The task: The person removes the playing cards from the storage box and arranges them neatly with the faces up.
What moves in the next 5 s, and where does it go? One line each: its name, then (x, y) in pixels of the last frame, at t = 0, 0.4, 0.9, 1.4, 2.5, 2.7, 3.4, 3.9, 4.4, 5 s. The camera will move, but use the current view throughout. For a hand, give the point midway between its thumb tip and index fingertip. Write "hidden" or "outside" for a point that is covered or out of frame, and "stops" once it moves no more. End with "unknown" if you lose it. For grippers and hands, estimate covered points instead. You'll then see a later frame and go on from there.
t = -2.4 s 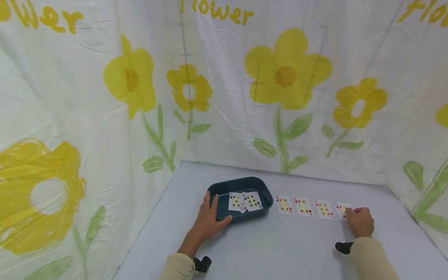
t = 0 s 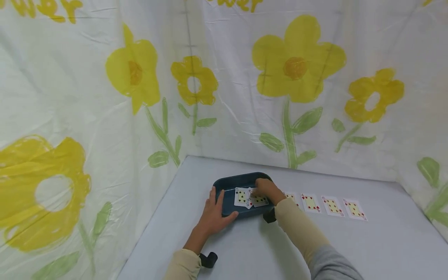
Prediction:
six of spades playing card: (259, 198) (255, 197) (254, 197) (253, 196) (256, 186) (263, 188) (283, 205) (292, 222) (295, 223) (295, 226)
right hand: (251, 192) (250, 195) (250, 196) (250, 200) (259, 187) (265, 190) (286, 208) (295, 223) (299, 224) (300, 227)

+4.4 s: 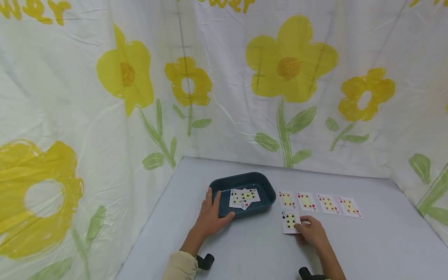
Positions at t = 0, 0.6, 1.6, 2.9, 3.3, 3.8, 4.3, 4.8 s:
right hand: (295, 223) (296, 225) (286, 201) (245, 189) (245, 193) (245, 196) (247, 192) (248, 191)

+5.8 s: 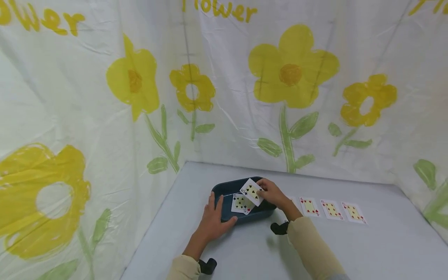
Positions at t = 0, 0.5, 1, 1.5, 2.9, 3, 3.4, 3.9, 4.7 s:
five of spades playing card: (253, 191) (256, 194) (271, 203) (297, 220) (315, 231) stops
right hand: (254, 190) (258, 193) (274, 202) (299, 218) (322, 235) (322, 235) (324, 234) (323, 235) (286, 193)

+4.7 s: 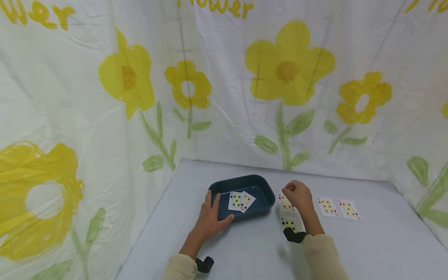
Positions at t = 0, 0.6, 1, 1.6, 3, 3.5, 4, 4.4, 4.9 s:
five of clubs playing card: (236, 201) (236, 201) (236, 201) (236, 201) (240, 198) (242, 195) (247, 194) (258, 196) (273, 205)
right hand: (283, 191) (248, 189) (240, 189) (234, 198) (239, 191) (242, 188) (248, 185) (259, 188) (274, 196)

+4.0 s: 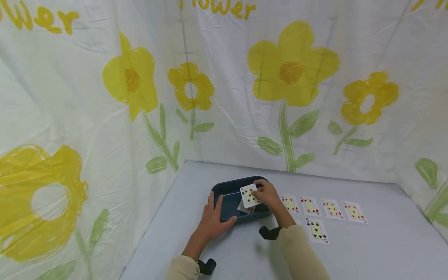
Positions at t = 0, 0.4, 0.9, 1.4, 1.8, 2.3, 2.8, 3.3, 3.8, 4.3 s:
five of clubs playing card: (250, 195) (261, 198) (277, 207) (288, 217) (302, 225) (316, 230) (328, 233) (337, 236) (339, 233) (339, 232)
right hand: (251, 187) (262, 189) (277, 198) (289, 208) (303, 215) (318, 221) (331, 224) (340, 226) (343, 224) (345, 223)

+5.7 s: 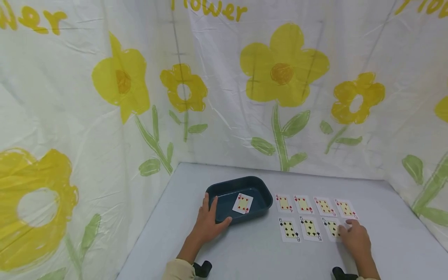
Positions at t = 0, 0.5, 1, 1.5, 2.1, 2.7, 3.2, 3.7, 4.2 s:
right hand: (344, 226) (336, 216) (307, 191) (266, 180) (249, 185) (239, 196) (237, 203) (240, 206) (242, 205)

